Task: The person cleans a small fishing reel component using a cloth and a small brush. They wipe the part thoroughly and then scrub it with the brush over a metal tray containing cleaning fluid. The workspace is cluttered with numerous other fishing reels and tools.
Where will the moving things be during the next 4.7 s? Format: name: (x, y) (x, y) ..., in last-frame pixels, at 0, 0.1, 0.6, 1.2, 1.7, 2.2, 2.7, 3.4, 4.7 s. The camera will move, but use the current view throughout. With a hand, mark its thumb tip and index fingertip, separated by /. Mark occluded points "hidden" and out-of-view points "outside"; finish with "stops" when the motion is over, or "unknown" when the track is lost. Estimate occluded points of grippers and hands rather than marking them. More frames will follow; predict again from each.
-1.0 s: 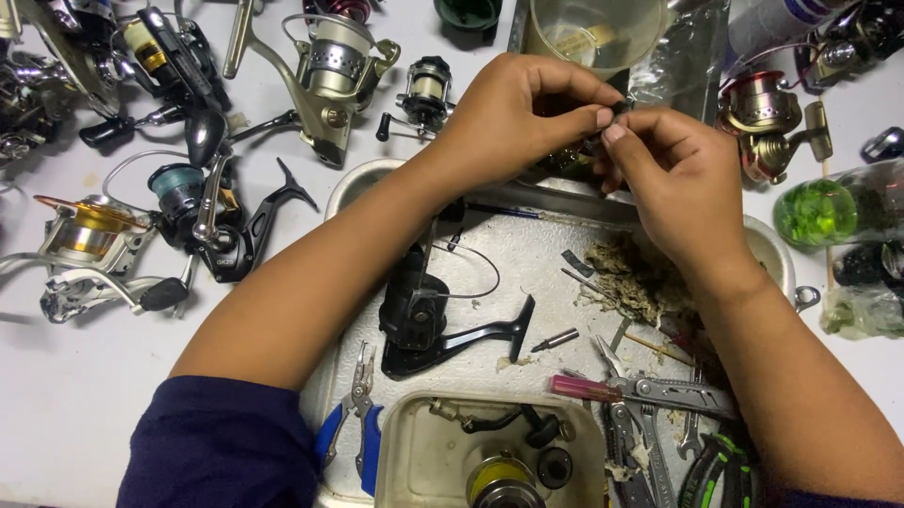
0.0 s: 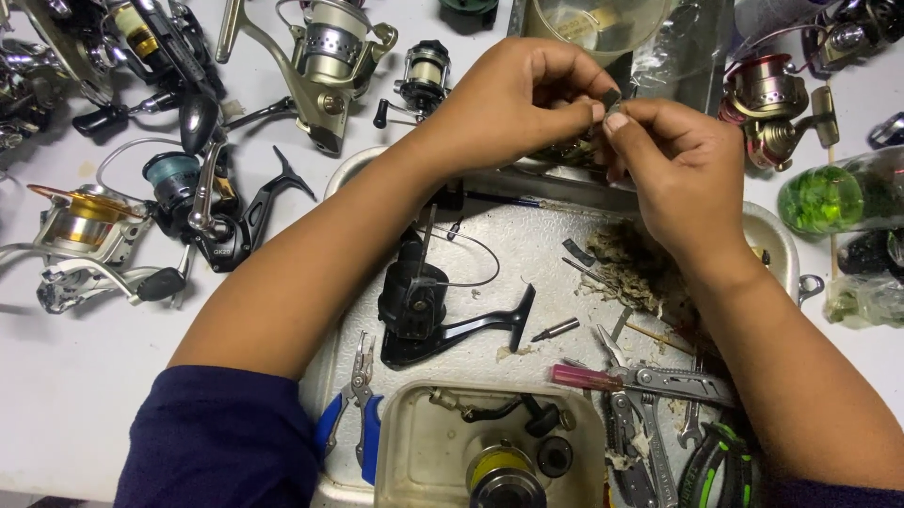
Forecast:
left hand: (603, 111)/(613, 104) (612, 98)/(595, 114) (616, 105)/(612, 115) (614, 110)/(616, 109) (614, 109)/(614, 109) (608, 109)/(617, 100) (612, 107)/(618, 101) (605, 114)/(618, 104) (611, 108)/(604, 114)

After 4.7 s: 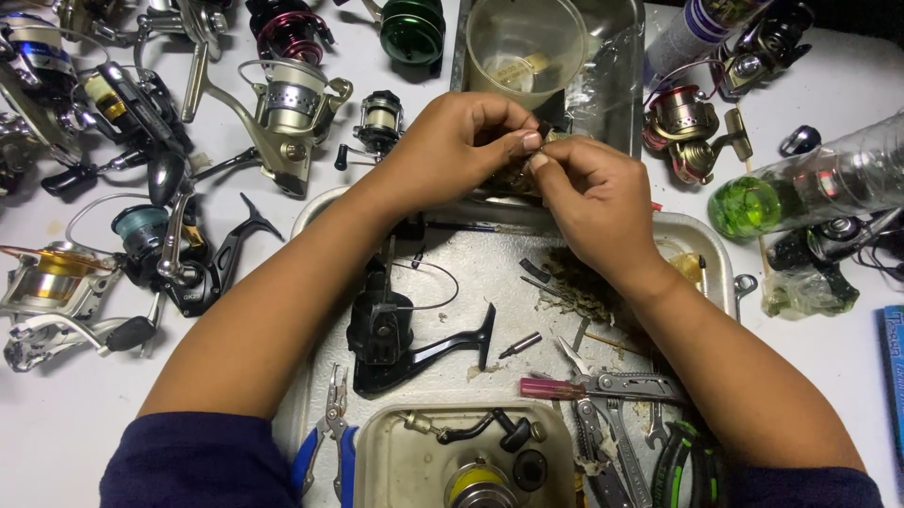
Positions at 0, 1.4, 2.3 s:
left hand: (540, 142)/(536, 148) (535, 133)/(546, 129) (537, 142)/(542, 135)
right hand: (537, 158)/(525, 160) (553, 145)/(536, 156) (548, 151)/(534, 166)

